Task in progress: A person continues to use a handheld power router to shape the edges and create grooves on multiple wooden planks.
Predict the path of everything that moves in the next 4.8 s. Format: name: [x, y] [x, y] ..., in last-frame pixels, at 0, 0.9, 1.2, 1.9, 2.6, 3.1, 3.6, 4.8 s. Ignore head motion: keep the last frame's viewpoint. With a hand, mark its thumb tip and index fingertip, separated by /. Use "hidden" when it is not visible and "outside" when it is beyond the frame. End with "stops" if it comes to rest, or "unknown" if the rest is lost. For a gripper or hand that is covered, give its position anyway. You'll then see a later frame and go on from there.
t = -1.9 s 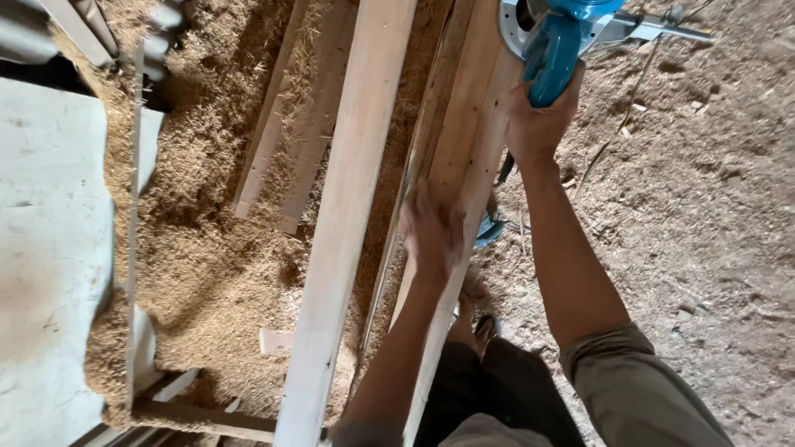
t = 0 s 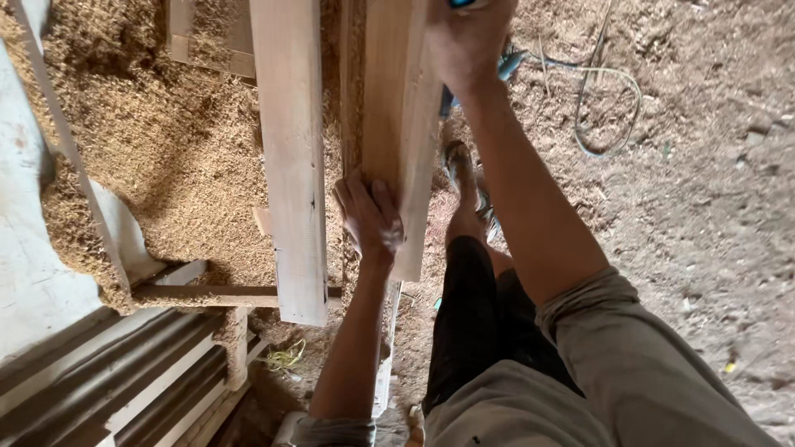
blue and grey power router: [463, 4] [446, 173] [445, 194] [454, 224] [419, 202] [441, 84] hidden [426, 233]
left hand: [375, 189]/[369, 182] [371, 193]/[376, 182] [363, 199]/[377, 170] [383, 202]/[372, 165] [399, 200]/[387, 167] [381, 210]/[384, 199] [371, 212]/[380, 206] [356, 202]/[358, 167]
right hand: outside/[447, 20] [413, 214]/[437, 202] [414, 256]/[435, 257] [411, 302]/[434, 298] [391, 300]/[412, 280] [402, 182]/[436, 145] unknown

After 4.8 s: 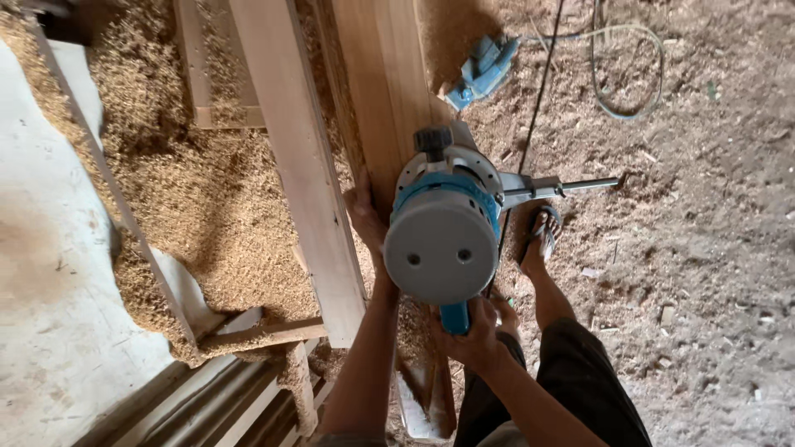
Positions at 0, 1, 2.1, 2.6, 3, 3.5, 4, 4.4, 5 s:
blue and grey power router: [447, 226] outside outside outside outside hidden hidden hidden outside
left hand: [365, 207]/[361, 174] [416, 209]/[380, 199] outside outside outside outside outside outside outside
right hand: [439, 323]/[452, 305] [394, 4]/outside outside outside outside outside unknown

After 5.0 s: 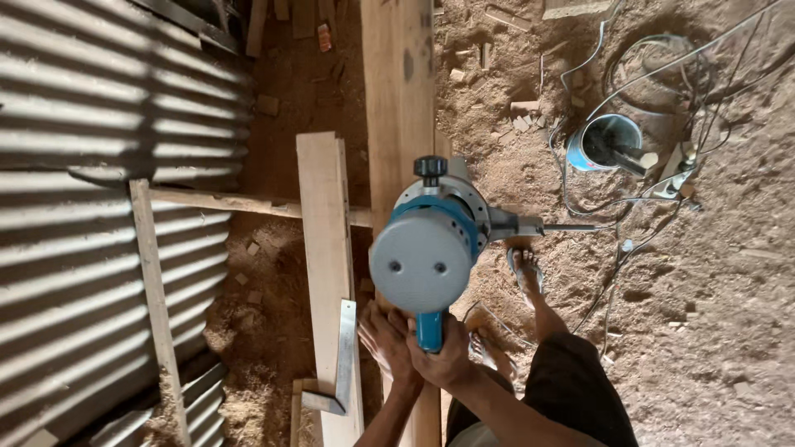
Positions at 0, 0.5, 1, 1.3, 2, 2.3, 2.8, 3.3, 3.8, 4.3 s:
blue and grey power router: [430, 246] [416, 197] [408, 167] [412, 163] [426, 117] [471, 112] [593, 183] [551, 187] [557, 199] [568, 218]
long grooved wooden plank: [410, 317] [410, 317] [410, 317] [410, 317] [410, 317] [410, 317] [410, 317] [410, 317] [410, 317] [369, 300]
left hand: [391, 317]/[378, 311] [388, 321]/[375, 314] [388, 319]/[375, 312] [390, 319]/[379, 311] [392, 319]/[382, 308] [393, 317]/[384, 307] [387, 326]/[381, 315] [408, 300]/[410, 294] [394, 349]/[373, 344] outside/[376, 439]
right hand: [412, 334]/[434, 332] [400, 290]/[419, 275] [399, 265]/[420, 251] [403, 265]/[423, 252] [407, 233]/[426, 209] [470, 231]/[481, 202] [580, 239]/[590, 228] [553, 189]/[556, 195] [567, 213]/[572, 220] [605, 236]/[603, 226]

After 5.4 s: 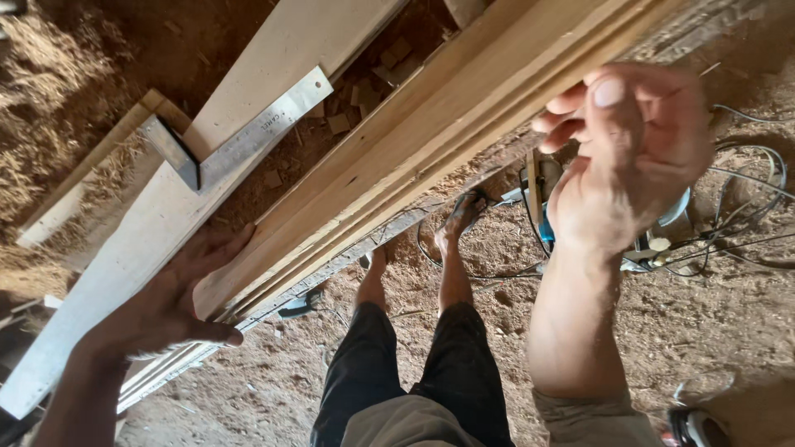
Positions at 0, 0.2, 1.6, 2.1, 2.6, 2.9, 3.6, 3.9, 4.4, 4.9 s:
long grooved wooden plank: [416, 155] [392, 165] [382, 195] [336, 203] [311, 232] [271, 266] [256, 309] [240, 318] [226, 331] [203, 346]
metal try square: [242, 143] [242, 143] [242, 143] [242, 143] [242, 143] [242, 143] [242, 143] [242, 143] [242, 143] [253, 170]
left hand: [244, 345]/[251, 240] [239, 347]/[250, 250] [236, 333]/[237, 250] [226, 323]/[195, 270] [192, 343]/[175, 317] [221, 352]/[193, 308] [250, 328]/[219, 322] [269, 346]/[195, 318] [243, 364]/[189, 330] [210, 353]/[186, 328]
right hand: [609, 91]/[606, 86] [601, 53]/[615, 71] [705, 71]/[677, 114] unknown

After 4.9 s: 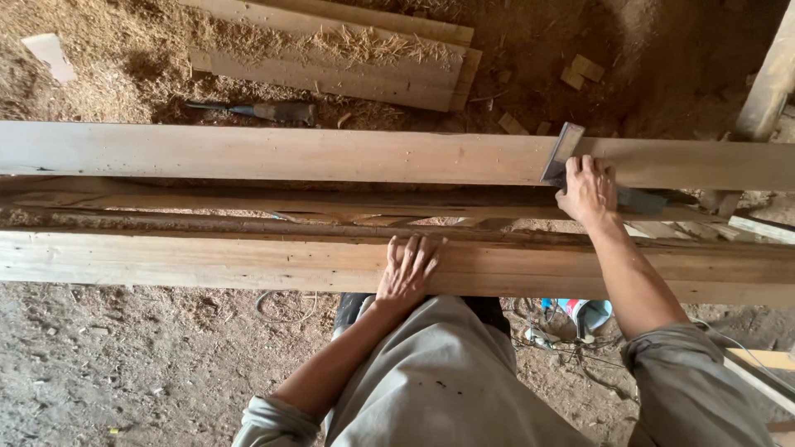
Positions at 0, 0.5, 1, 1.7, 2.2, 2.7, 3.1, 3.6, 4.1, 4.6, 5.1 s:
long grooved wooden plank: [429, 267] [431, 259] [391, 243] [341, 158] [377, 155] stops
metal try square: [590, 189] [655, 232] [661, 253] [591, 160] [560, 176] [558, 174] [551, 169] [558, 167] [523, 120] stops
short wide wooden board with tenons: [333, 62] [333, 62] [333, 62] [333, 62] [333, 62] [328, 70] [328, 81] [344, 38] [537, 218] [597, 271] [636, 267]
left hand: [428, 276]/[447, 249] [402, 293]/[417, 238] [366, 263]/[389, 215] [302, 183]/[310, 121] [333, 81]/[326, 31] [340, 70]/[332, 35] [342, 83]/[343, 72] [323, 81]/[324, 49] [471, 206]/[446, 205] [589, 246]/[563, 225] [626, 242]/[605, 227]
right hand: [564, 197]/[573, 169] [600, 241]/[621, 233] [645, 272]/[659, 251] [555, 189]/[563, 153] [543, 188]/[542, 161] [539, 187]/[537, 168] [533, 182]/[531, 164] [538, 186]/[546, 153] [580, 275]/[593, 267] [576, 286]/[573, 279] [606, 291]/[601, 281]

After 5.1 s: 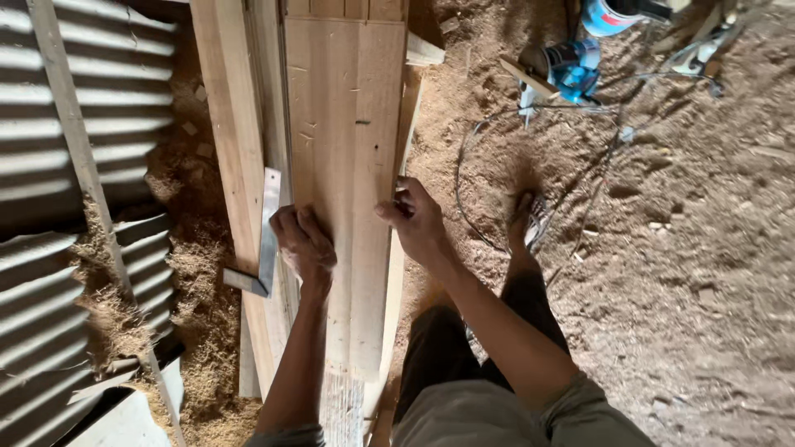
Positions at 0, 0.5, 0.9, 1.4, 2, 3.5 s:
blue and grey power router: [565, 70] [565, 70] [558, 71] [545, 156] [530, 166] [409, 127]
short wide wooden board with tenons: [344, 186] [328, 140] [318, 131] [350, 157] [356, 187] [350, 207]
left hand: [305, 218]/[307, 221] [293, 197]/[307, 214] [289, 198]/[302, 215] [304, 189]/[310, 200] [329, 207]/[317, 201] [332, 201]/[323, 199]
right hand: [380, 213]/[394, 189] [597, 66]/[590, 69] [568, 75]/[570, 76] [544, 185]/[554, 187] [507, 234]/[545, 225] [378, 87]/[417, 71]

